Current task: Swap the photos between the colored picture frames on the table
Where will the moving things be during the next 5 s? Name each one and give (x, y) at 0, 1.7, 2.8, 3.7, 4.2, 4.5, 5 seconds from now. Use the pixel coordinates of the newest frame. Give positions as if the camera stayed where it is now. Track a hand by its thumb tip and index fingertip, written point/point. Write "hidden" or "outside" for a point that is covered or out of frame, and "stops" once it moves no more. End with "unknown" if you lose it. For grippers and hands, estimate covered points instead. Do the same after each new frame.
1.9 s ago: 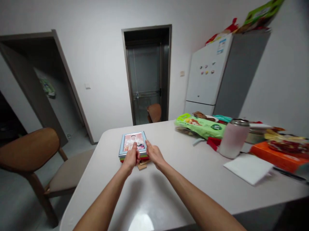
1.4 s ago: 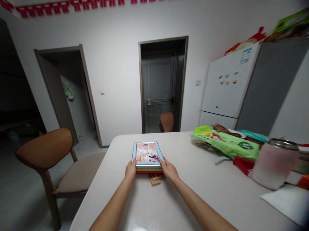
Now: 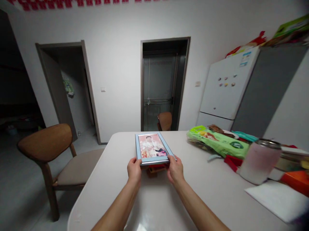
light blue picture frame: (153, 148) (186, 199) (158, 193) (154, 194) stops
brown backing board with stand: hidden (172, 197) (158, 192) (154, 192) (155, 193) (156, 193) (155, 191)
right hand: (168, 152)/(165, 151) (164, 215)/(161, 204) (170, 187)/(166, 184) (143, 189)/(143, 192) (149, 171)/(148, 172) (156, 185)/(152, 181) (173, 213)/(160, 197)

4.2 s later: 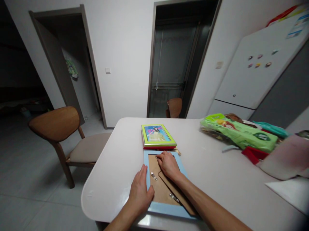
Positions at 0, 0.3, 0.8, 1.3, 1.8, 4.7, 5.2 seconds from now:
light blue picture frame: (167, 180) (170, 182) (171, 181) (173, 181) (205, 188) stops
brown backing board with stand: (166, 179) (168, 180) (167, 178) (168, 177) (161, 176) (122, 184) (122, 184)
pink portrait photo with paper insert: hidden hidden hidden hidden (179, 165) (161, 184) (172, 187)
left hand: (149, 187)/(146, 167) (150, 186)/(146, 166) (160, 192)/(166, 186) (179, 215)/(186, 198) (149, 174)/(149, 167) (149, 180)/(146, 173) (162, 184)/(162, 175)
right hand: (159, 157)/(157, 158) (167, 172)/(163, 168) (186, 201)/(171, 184) (183, 196)/(173, 178) (179, 196)/(168, 177) (183, 177)/(177, 169) unknown

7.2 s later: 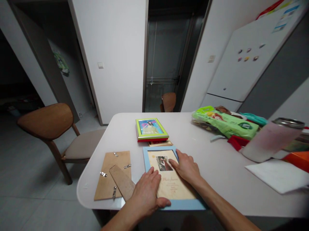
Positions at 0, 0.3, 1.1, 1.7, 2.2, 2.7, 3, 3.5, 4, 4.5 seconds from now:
brown backing board with stand: (114, 175) (116, 174) (164, 176) (168, 175) (168, 174) (174, 172) (176, 172) (167, 172) (164, 172) (163, 173)
left hand: (173, 207)/(164, 175) (121, 200)/(117, 172) (161, 203)/(158, 184) (163, 201)/(162, 187) (169, 218)/(161, 188) (164, 208)/(163, 188) (164, 209)/(162, 189) (164, 215)/(158, 202) (164, 216)/(158, 203) (164, 218)/(157, 203)
right hand: (172, 159)/(177, 151) (161, 163)/(162, 154) (182, 192)/(173, 178) (182, 196)/(175, 182) (180, 172)/(174, 168) (178, 192)/(173, 187) (171, 197)/(167, 193) (170, 193)/(165, 191) (170, 198)/(167, 202) (161, 180)/(154, 178)

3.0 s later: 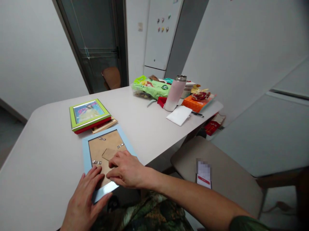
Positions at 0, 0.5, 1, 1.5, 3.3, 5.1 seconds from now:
light blue picture frame: (107, 157) (105, 161) (105, 162) (103, 164) (116, 147) (139, 135)
lime green picture frame: (88, 114) (88, 114) (88, 114) (88, 114) (88, 114) (100, 123)
brown backing board with stand: (107, 156) (101, 161) (100, 162) (98, 164) (107, 147) hidden
photo of woman in gown with paper insert: (88, 112) (88, 112) (88, 112) (88, 112) (88, 112) (99, 125)
left hand: (110, 194)/(105, 177) (109, 200)/(101, 193) (109, 202)/(101, 194) (109, 203)/(101, 194) (103, 192)/(110, 179) (79, 139)/(78, 131)
right hand: (111, 180)/(110, 178) (111, 177)/(107, 177) (112, 181)/(111, 186) (101, 170)/(95, 172) (119, 148)/(113, 154) unknown

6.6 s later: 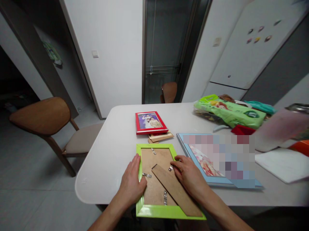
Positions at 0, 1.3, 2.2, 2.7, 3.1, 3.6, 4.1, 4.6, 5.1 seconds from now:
lime green picture frame: (163, 179) (162, 180) (160, 179) (161, 180) (164, 190) (165, 179) (171, 172) (170, 168) (166, 166)
brown backing board with stand: (161, 176) (159, 178) (159, 177) (159, 177) (144, 168) (117, 169) (114, 171) stops
photo of woman in gown with paper insert: hidden hidden hidden hidden hidden (164, 177) (164, 167) (161, 164) (134, 160)
left hand: (141, 177)/(140, 156) (141, 178)/(140, 158) (140, 177)/(139, 158) (141, 176)/(138, 158) (133, 160)/(134, 161) (108, 164)/(107, 159) (173, 168)/(157, 144) (173, 160)/(157, 136) (124, 153)/(122, 137)
right hand: (175, 167)/(170, 165) (153, 154)/(152, 155) (164, 200)/(159, 200) (166, 184)/(160, 171) (158, 175)/(155, 163) (178, 166)/(176, 153) (178, 154)/(181, 137) (175, 147)/(178, 134) (179, 153)/(178, 142)

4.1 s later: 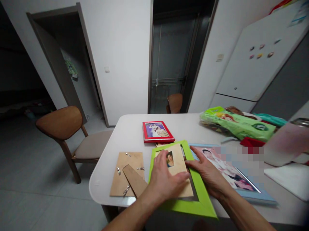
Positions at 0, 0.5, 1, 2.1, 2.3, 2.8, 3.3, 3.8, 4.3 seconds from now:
lime green picture frame: (179, 178) (178, 174) (174, 174) stops
brown backing board with stand: (128, 173) (128, 173) (128, 173) (128, 173) (128, 173) (128, 173) (128, 173) (128, 173) (164, 167)
photo of woman in gown with paper insert: (173, 171) (170, 167) (144, 164) (150, 155) (154, 160) (176, 172) (174, 172) stops
left hand: (181, 173)/(166, 151) (180, 165)/(165, 143) (136, 158)/(134, 143) (147, 172)/(149, 157) (150, 162)/(150, 156) (162, 187)/(159, 168) (160, 193)/(157, 171) (123, 200)/(122, 177) (162, 195)/(155, 167)
right hand: (185, 160)/(188, 146) (182, 154)/(184, 143) (186, 161)/(186, 151) (157, 154)/(154, 149) (167, 158)/(163, 153) (183, 159)/(175, 152) (177, 159)/(180, 158) (132, 190)/(131, 173) (175, 181)/(167, 167)

